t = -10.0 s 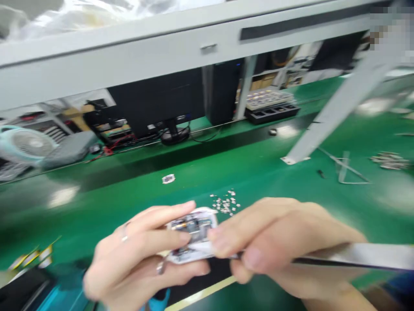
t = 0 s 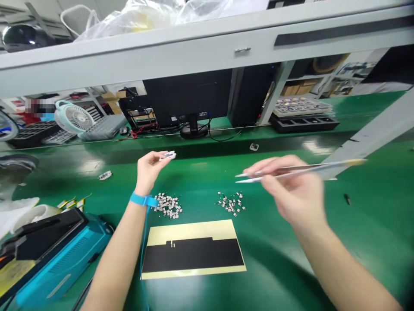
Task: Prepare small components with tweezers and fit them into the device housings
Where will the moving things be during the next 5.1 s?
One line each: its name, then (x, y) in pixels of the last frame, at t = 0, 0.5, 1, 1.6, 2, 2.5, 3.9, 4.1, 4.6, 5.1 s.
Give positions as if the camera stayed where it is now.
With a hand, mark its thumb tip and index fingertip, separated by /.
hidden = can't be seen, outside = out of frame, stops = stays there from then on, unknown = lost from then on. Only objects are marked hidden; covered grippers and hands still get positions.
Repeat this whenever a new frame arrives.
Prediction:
white device housing with circuit board: (168, 155) (160, 164) (152, 173) stops
metal tweezers with white tips: (301, 170) (243, 230) (250, 230) (221, 246) (214, 254) (221, 239) (231, 217) (230, 215) (231, 214) (224, 234)
small white component: hidden hidden hidden hidden (211, 211) (213, 211) (216, 221) (216, 221) (217, 224) hidden
left hand: (170, 160)/(165, 160) (169, 177)/(171, 171) (182, 208)/(180, 210) (205, 213)/(208, 211) (214, 212)/(218, 210) (212, 213)/(216, 211) (216, 222)/(217, 219) (216, 223)/(217, 219) (218, 227)/(219, 210) (179, 196)/(179, 192)
right hand: (255, 181)/(261, 179) (234, 225)/(232, 228) (239, 222)/(238, 228) (223, 236)/(212, 237) (217, 240)/(218, 245) (219, 241)/(218, 241) (218, 224)/(219, 225) (217, 224)/(222, 225) (216, 223)/(220, 220) (220, 234)/(218, 228)

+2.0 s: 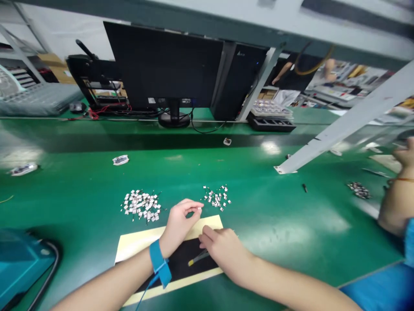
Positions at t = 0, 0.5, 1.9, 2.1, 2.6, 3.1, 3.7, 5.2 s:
metal tweezers with white tips: (202, 256) (209, 238) (223, 214) (222, 212) (222, 210) (213, 232) (203, 252) (222, 209)
small white component: (200, 209) (201, 209) (206, 220) (206, 220) (207, 224) hidden hidden hidden
left hand: (203, 209)/(207, 207) (200, 211)/(206, 208) (207, 221)/(208, 218) (207, 222)/(209, 218) (208, 226)/(210, 208) (161, 193)/(160, 189) (169, 192)/(170, 195) (206, 214)/(207, 208)
right hand: (205, 240)/(206, 244) (207, 241)/(207, 241) (208, 223)/(210, 224) (208, 223)/(213, 224) (206, 223)/(210, 218) (209, 233)/(206, 227) (213, 246)/(201, 238) (209, 219)/(213, 222)

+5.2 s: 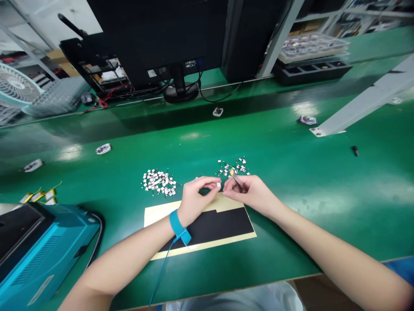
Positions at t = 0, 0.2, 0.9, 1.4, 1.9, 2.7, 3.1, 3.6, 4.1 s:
metal tweezers with white tips: (237, 182) (237, 181) (235, 181) (234, 182) (235, 183) (232, 183) (239, 181) (243, 187) (216, 223)
small white component: (219, 185) (220, 188) (220, 190) (220, 192) (220, 192) (220, 193) (224, 196) hidden hidden
left hand: (220, 188)/(221, 182) (220, 192)/(222, 185) (220, 195)/(221, 186) (220, 195)/(221, 188) (220, 196)/(221, 187) (220, 197)/(221, 190) (225, 201)/(223, 187) (201, 180)/(208, 176) (203, 181)/(206, 181)
right hand: (223, 193)/(228, 195) (222, 191)/(225, 193) (221, 193)/(225, 196) (220, 194)/(225, 197) (220, 195)/(224, 197) (219, 196)/(225, 198) (222, 196)/(228, 193) (232, 190)/(234, 192) (223, 222)/(216, 211)

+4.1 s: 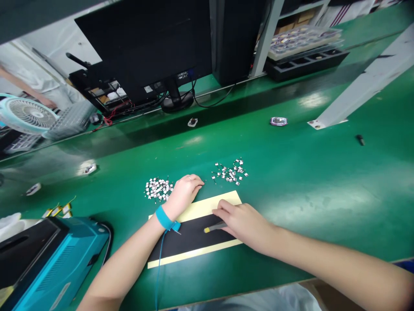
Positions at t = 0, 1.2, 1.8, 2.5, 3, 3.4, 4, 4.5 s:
metal tweezers with white tips: (218, 226) (227, 185) (225, 185) (231, 179) (238, 178) (221, 229) (219, 232) (222, 216)
left hand: (202, 186)/(205, 186) (212, 196)/(213, 182) (214, 198)/(216, 186) (216, 200)/(215, 192) (182, 178)/(185, 175) (174, 190)/(176, 192) (198, 186)/(204, 188) (212, 192)/(215, 184)
right hand: (224, 226)/(217, 214) (217, 195)/(219, 199) (214, 197)/(217, 200) (217, 195)/(222, 194) (227, 186)/(227, 182) (227, 227)/(219, 219) (236, 223)/(223, 223) (220, 223)/(221, 221)

